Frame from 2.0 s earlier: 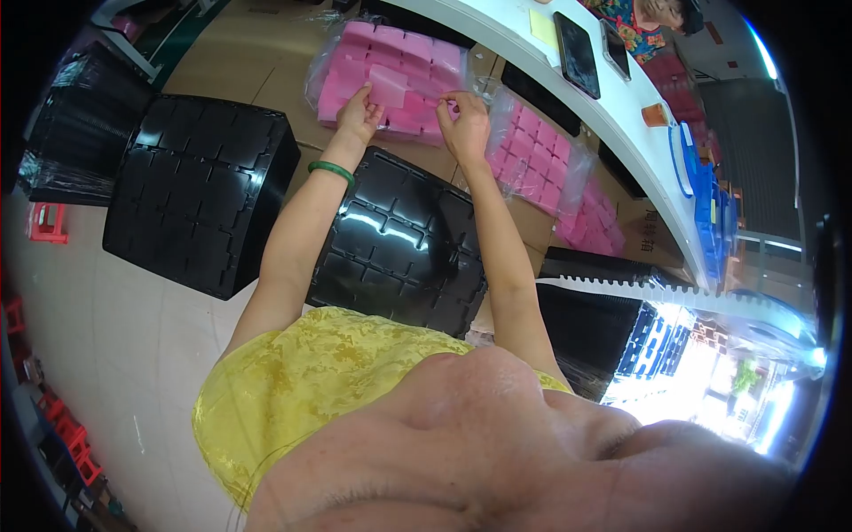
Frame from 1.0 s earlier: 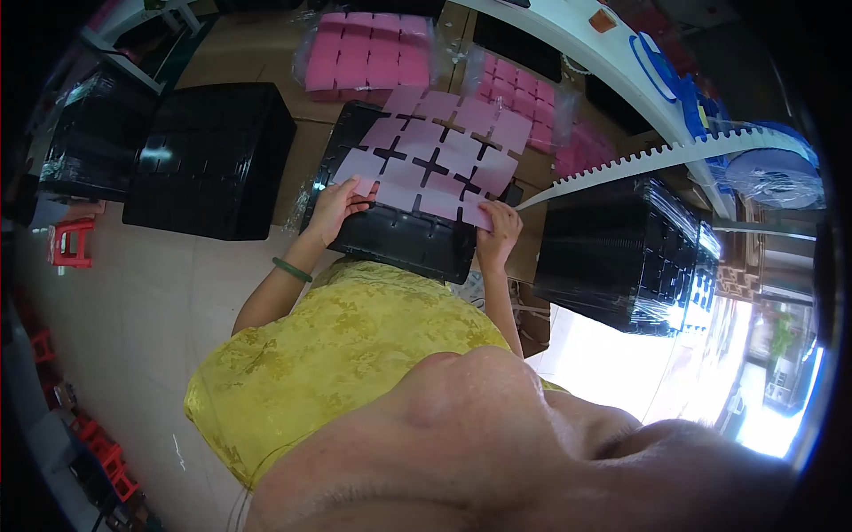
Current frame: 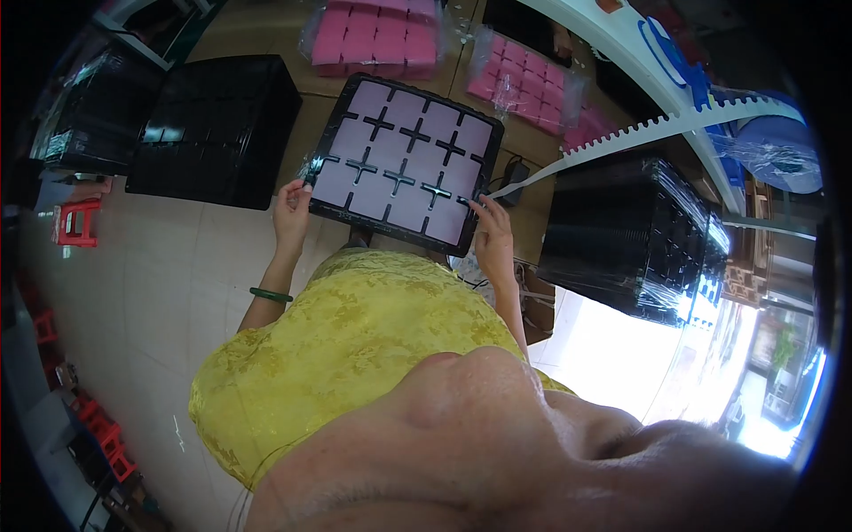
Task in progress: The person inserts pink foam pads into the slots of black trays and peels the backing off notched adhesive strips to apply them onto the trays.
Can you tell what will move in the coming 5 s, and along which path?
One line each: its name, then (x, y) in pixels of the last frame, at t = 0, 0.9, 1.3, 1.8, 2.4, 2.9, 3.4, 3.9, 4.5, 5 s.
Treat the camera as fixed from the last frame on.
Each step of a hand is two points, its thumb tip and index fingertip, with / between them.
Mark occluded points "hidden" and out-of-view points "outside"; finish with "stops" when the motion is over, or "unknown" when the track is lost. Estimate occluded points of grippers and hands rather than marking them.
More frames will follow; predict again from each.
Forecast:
pink slotted foam sheet: (406, 157) (406, 161) (407, 159) (408, 161) (410, 161) (408, 160) (407, 159) (201, 142) hidden hidden
black plastic tray: (405, 161) (406, 164) (405, 162) (410, 165) (412, 165) (409, 165) (407, 167) (209, 227) (186, 159) (211, 200)
left hand: (307, 187)/(303, 184) (370, 91)/(359, 87) (366, 102)/(352, 99) (340, 191)/(320, 166) (336, 187)/(315, 162) (330, 194)/(306, 164) (320, 173)/(314, 165) (141, 177)/(132, 144) (232, 169)/(232, 153) (245, 164)/(237, 146)
right hand: (479, 232)/(475, 205) (478, 132)/(505, 123) (476, 144)/(508, 128) (453, 232)/(497, 202) (448, 230)/(491, 195) (452, 232)/(495, 192) (473, 214)/(520, 191) (474, 210)/(515, 186) (524, 190)/(559, 183) (523, 183)/(520, 180)

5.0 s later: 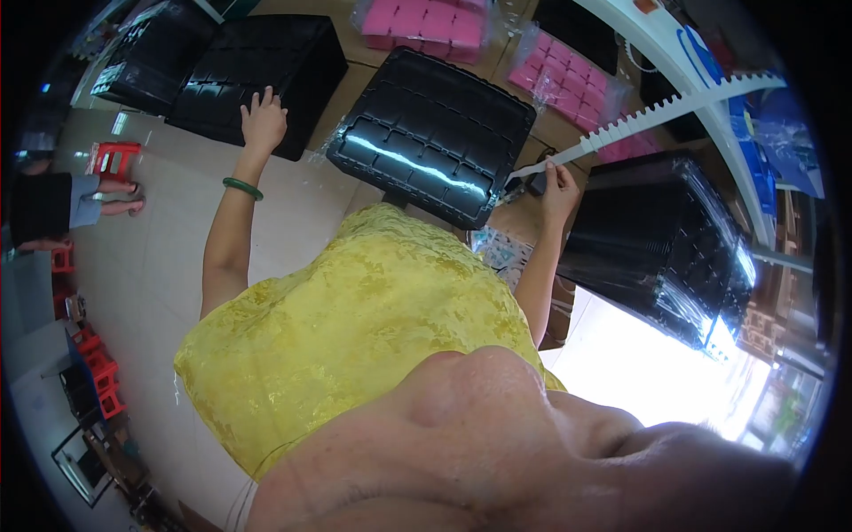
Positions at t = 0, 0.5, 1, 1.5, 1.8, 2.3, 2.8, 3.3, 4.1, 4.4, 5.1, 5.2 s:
white notched adhesive strip: (639, 122) (620, 163) (613, 237) (576, 181) (524, 160) (503, 164) (529, 176) (546, 213) (388, 105) (315, 76) (293, 71) (289, 67)
small white adhesive tab: hidden hidden hidden hidden (487, 204) (465, 202) (499, 236) (528, 268) hidden hidden hidden hidden
small white adhesive tab: hidden hidden hidden hidden hidden hidden hidden hidden hidden (372, 144) (350, 144) (380, 154)
left hand: (284, 107)/(280, 91) (489, 208)/(497, 218) (464, 247)/(462, 263) (452, 244)/(455, 254) (419, 214)/(424, 221) (416, 212)/(422, 219) (423, 211)/(429, 220) (426, 229)/(431, 238) (368, 188)/(365, 209) (321, 182)/(324, 199) (318, 178)/(320, 193) (317, 178)/(319, 192)
right hand: (551, 163)/(548, 161) (539, 204)/(535, 188) (532, 230)/(522, 228) (515, 201)/(506, 203) (498, 201)/(497, 201) (472, 195)/(475, 189) (465, 202)/(469, 195) (532, 258)/(533, 256) (439, 167)/(426, 158) (380, 140)/(382, 140) (358, 138)/(361, 139) (388, 152)/(391, 151)

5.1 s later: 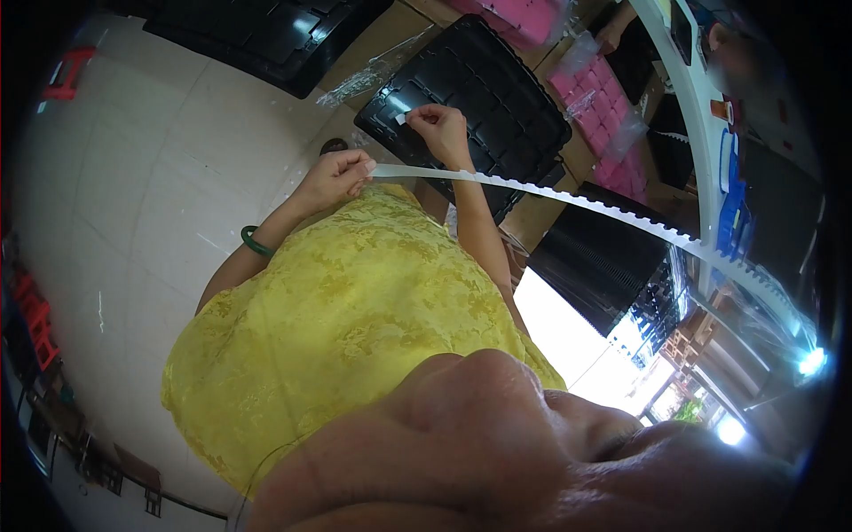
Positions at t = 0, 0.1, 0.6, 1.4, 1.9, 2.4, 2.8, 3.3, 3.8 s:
white notched adhesive strip: (586, 203) (592, 203) (644, 283) (603, 307) (652, 309) (678, 261) (684, 227) (683, 247) (681, 237)
small white adhesive tab: (401, 118) (435, 145) hidden hidden hidden hidden hidden hidden hidden
small white adhesive tab: hidden hidden hidden hidden hidden (559, 135) (553, 130) (530, 233) hidden
left hand: (373, 164)/(369, 180) (374, 164)/(369, 179) (493, 200)/(498, 164) (536, 225)/(536, 226) (516, 225)/(521, 224) (522, 205)/(521, 201) (521, 188)/(519, 184) (523, 194)/(522, 199) (510, 174)/(510, 181)
right hand: (414, 117)/(415, 117) (447, 147)/(447, 144) (582, 488)/(569, 454) (575, 493)/(561, 474) (526, 228)/(521, 217) (567, 137)/(568, 134) (557, 129)/(559, 127) (538, 240)/(540, 238) (533, 179)/(529, 173)

